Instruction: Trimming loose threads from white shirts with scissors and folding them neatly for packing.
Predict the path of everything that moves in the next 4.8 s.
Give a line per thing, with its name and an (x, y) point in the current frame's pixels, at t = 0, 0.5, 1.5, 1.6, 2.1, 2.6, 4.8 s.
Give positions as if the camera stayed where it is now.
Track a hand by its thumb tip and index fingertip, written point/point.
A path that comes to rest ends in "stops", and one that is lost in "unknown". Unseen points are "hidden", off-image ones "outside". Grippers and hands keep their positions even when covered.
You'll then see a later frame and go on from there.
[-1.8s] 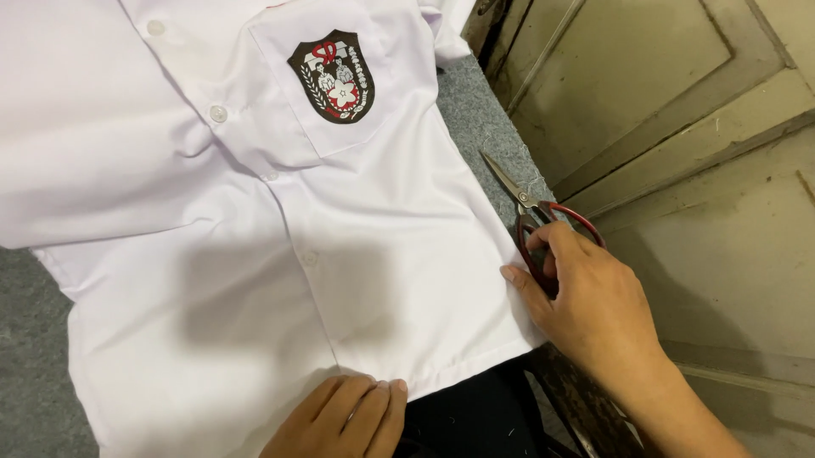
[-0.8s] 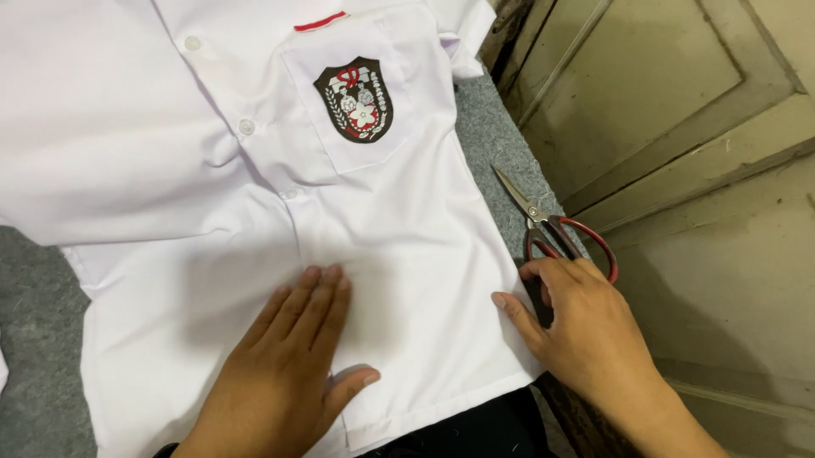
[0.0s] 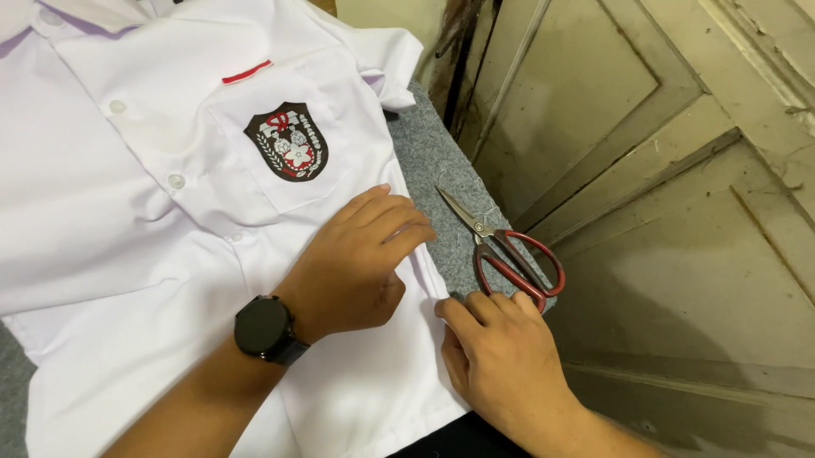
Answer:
white shirt with pocket badge: (204, 216) (210, 214) (222, 217) (222, 217) (231, 221) (214, 221) (206, 222)
left hand: (384, 266)/(429, 240) (420, 262)/(419, 266) (463, 282)/(467, 267) (469, 295)/(473, 254) (441, 327)/(459, 317) (392, 290)/(428, 282) (323, 111)/(329, 135)
right hand: (455, 326)/(447, 318) (451, 332)/(447, 319) (474, 276)/(479, 276) (527, 247)/(525, 261) (468, 371)/(485, 342) (487, 405)/(495, 408) unknown

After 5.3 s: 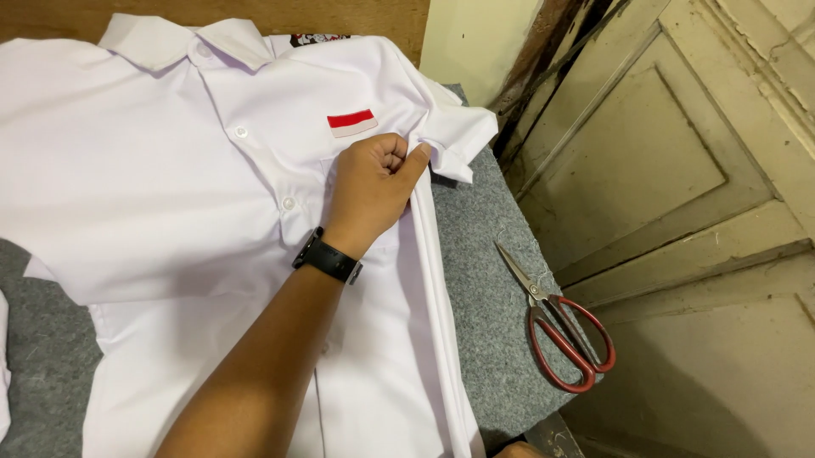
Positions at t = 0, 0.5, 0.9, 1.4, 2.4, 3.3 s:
white shirt with pocket badge: (280, 235) (279, 246) (279, 246) (279, 246) (275, 189) (277, 179)
left hand: (412, 147)/(413, 170) (547, 284)/(539, 239) (199, 287)/(166, 325) (333, 237)/(336, 235) (310, 231)/(330, 232) (312, 224)/(329, 233)

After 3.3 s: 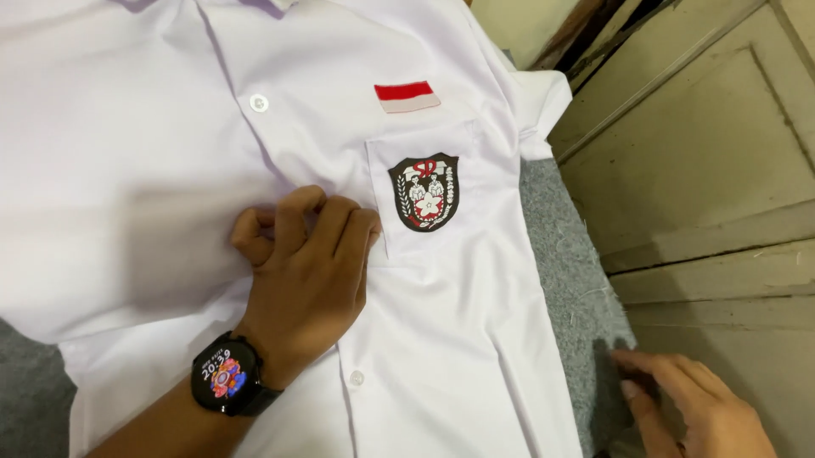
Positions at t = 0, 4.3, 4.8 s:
white shirt with pocket badge: (299, 172) hidden (362, 186)
red-handled scissors: hidden (476, 352) (577, 303)
right hand: (633, 379)/(612, 352) (466, 368)/(476, 357) (559, 333)/(583, 300)

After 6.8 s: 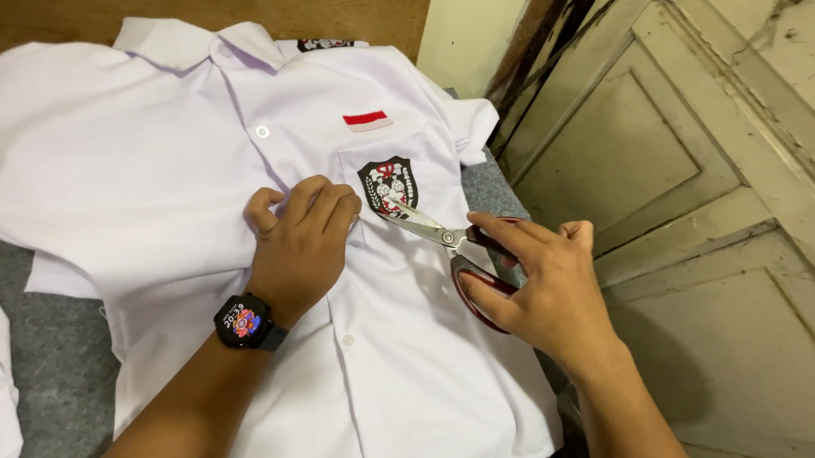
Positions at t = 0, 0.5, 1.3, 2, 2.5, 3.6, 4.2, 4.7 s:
red-handled scissors: (465, 251) (468, 247) (461, 232) (454, 236) (448, 230) (431, 228) stops
left hand: (309, 210)/(345, 216) (334, 185)/(362, 186) (324, 166)/(361, 195) (327, 180)/(373, 196) (336, 173)/(375, 198) (350, 176)/(386, 200) (356, 180)/(389, 202) (363, 180)/(392, 200)
right hand: (463, 280)/(467, 225) (469, 278)/(473, 220) (472, 268)/(468, 215) (462, 272)/(459, 214) (456, 263)/(452, 203) (435, 254)/(438, 200) (431, 259)/(436, 199) (430, 258)/(435, 198)

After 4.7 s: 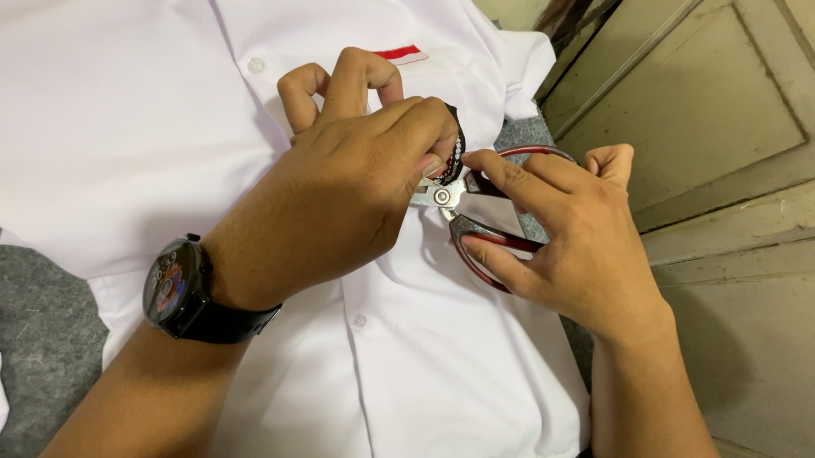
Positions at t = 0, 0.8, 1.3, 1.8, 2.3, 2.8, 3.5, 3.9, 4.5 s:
white shirt with pocket badge: (280, 210) (285, 211) (286, 211) (300, 201) stops
red-handled scissors: (458, 206) (453, 208) (455, 207) (608, 220) (593, 273) stops
left hand: (381, 139)/(419, 168) (359, 151)/(415, 171) (345, 162)/(411, 170) (417, 164)/(448, 178) (516, 251)/(519, 267) (526, 259)/(530, 253) (401, 223)/(352, 61) (413, 223)/(393, 73) (403, 215)/(384, 75)
right hand: (458, 240)/(471, 165) (453, 240)/(464, 162) (460, 233)/(465, 167) (601, 250)/(627, 203) (560, 277)/(548, 253) (540, 266)/(530, 270) (596, 226)/(659, 155) (470, 242)/(475, 183) (400, 136)/(407, 119)

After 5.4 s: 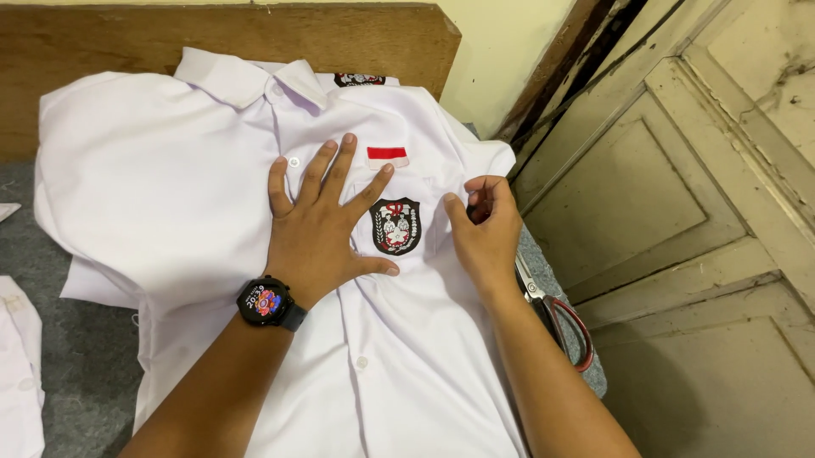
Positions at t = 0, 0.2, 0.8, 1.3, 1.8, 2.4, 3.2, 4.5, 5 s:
white shirt with pocket badge: (312, 261) (312, 261) (319, 265) (311, 256) (302, 258) (319, 285) (356, 287) (336, 295) (334, 292)
red-handled scissors: (550, 312) (550, 312) (550, 312) (533, 306) (478, 214) (495, 229) stops
left hand: (394, 274)/(388, 167) (395, 274)/(390, 168) (132, 305)/(93, 364) (167, 323)/(116, 385) (162, 311)/(107, 360) (116, 330)/(68, 373) (239, 369)/(253, 347) (226, 417)/(183, 351) (251, 416)/(174, 349)
right hand: (453, 196)/(466, 191) (451, 195)/(470, 189) (515, 238)/(532, 197) (529, 316)/(550, 285) (461, 218)/(482, 211) (539, 305)/(542, 318) outside/(350, 431) outside/(327, 443) (240, 394)/(202, 383)

